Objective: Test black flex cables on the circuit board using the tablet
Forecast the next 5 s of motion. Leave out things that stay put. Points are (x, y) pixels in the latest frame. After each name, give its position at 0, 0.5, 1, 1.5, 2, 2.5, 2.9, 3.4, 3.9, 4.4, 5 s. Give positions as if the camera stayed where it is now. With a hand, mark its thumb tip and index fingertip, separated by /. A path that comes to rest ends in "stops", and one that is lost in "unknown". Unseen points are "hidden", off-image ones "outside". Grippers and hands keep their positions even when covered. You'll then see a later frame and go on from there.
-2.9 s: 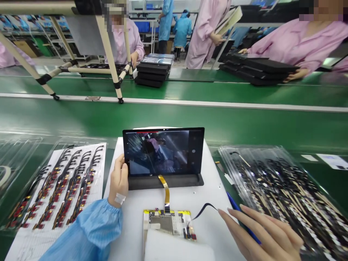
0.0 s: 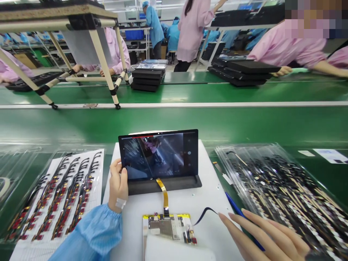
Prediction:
black flex cable: hidden hidden hidden (205, 218) (205, 218) (204, 215) (204, 218) (208, 220) (205, 218) (199, 213) (189, 212)
left hand: (124, 167)/(122, 160) (123, 167)/(122, 160) (123, 168)/(122, 160) (123, 167)/(121, 160) (123, 167)/(122, 160) (131, 177)/(128, 163) (164, 189)/(169, 175) (164, 192)/(170, 177) (171, 197)/(171, 179) (170, 195)/(171, 173) (171, 197)/(173, 177)

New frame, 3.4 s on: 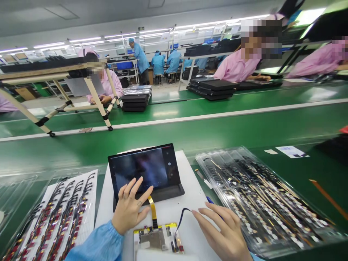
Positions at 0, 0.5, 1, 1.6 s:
black flex cable: (181, 220) (179, 219) (177, 217) (171, 218)
left hand: (148, 202)/(153, 188) (155, 206)/(155, 190) (153, 204)/(153, 183) (158, 207)/(157, 188)
right hand: (202, 214)/(193, 213) (202, 211)/(193, 212) (198, 209)/(192, 210) (190, 206)/(185, 204)

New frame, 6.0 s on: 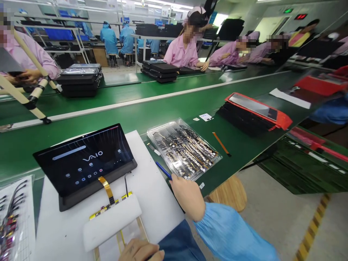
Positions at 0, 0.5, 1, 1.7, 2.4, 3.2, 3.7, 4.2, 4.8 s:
blue marker pen: (165, 172) (214, 227) (242, 204) (211, 204) (209, 204) (209, 203) (210, 202) stops
blue pen cap: hidden (181, 236) (196, 244) (185, 234) (183, 235) (183, 235) (183, 234) (183, 231) (184, 235)
right hand: (176, 183)/(173, 186) (191, 219)/(192, 225) (240, 188)/(230, 197) (189, 189)/(198, 204) (187, 189)/(197, 202) (187, 189)/(198, 202) stops

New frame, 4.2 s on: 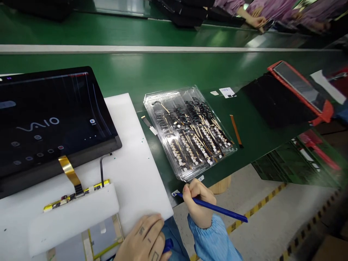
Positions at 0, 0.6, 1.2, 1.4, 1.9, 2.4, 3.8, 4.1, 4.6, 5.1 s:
blue marker pen: (214, 208) (213, 207) (213, 207) (213, 207) (213, 207) (213, 207) (216, 208) (216, 209) (223, 206) (217, 247)
blue pen cap: (168, 244) (169, 244) (168, 244) (168, 244) (168, 244) (168, 243) (169, 243) (169, 244) (170, 246) (162, 259)
left hand: (164, 244)/(166, 236) (163, 241)/(166, 237) (164, 241)/(166, 236) (165, 241)/(165, 236) (164, 242)/(165, 237) (163, 241)/(165, 236) (166, 243)/(165, 237) (165, 241)/(164, 235) (164, 245)/(167, 235) outside/(163, 248)
right hand: (184, 183)/(196, 201) (185, 184)/(197, 202) (185, 182)/(197, 202) (185, 183)/(197, 201) (185, 183)/(197, 201) (185, 182)/(198, 201) (188, 182)/(199, 202) (188, 182)/(199, 202) (196, 184)/(205, 203) (189, 230)/(196, 254)

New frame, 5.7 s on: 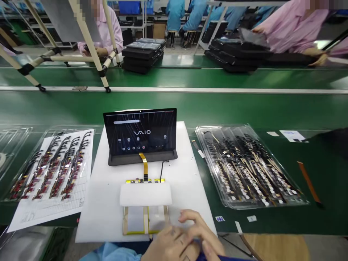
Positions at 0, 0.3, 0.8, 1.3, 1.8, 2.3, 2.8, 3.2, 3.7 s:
black flex cable: (162, 172) (162, 172) (162, 172) (161, 182) (177, 194) stops
blue marker pen: (217, 257) (207, 181) (207, 174) stops
small white foam pad: (145, 194) (145, 194) (185, 194) (201, 185) stops
small white label sticker: (220, 218) (220, 218) (220, 218) (220, 218) (220, 218) (220, 218) (220, 219) (224, 222) (181, 221)
left hand: (190, 250)/(196, 246) (152, 206)/(151, 186) (155, 203)/(156, 194) (153, 197)/(158, 201) (169, 212)/(174, 213) (172, 222)/(180, 224) (173, 225)/(181, 230) (169, 224)/(178, 228) (165, 221)/(173, 222)
right hand: (210, 240)/(192, 244) (208, 183)/(210, 175) (188, 204)/(189, 183) (171, 201)/(165, 193) (201, 224)/(193, 218) (233, 215)/(227, 218) (234, 217)/(228, 222) (236, 219)/(230, 227) (193, 213)/(189, 221)

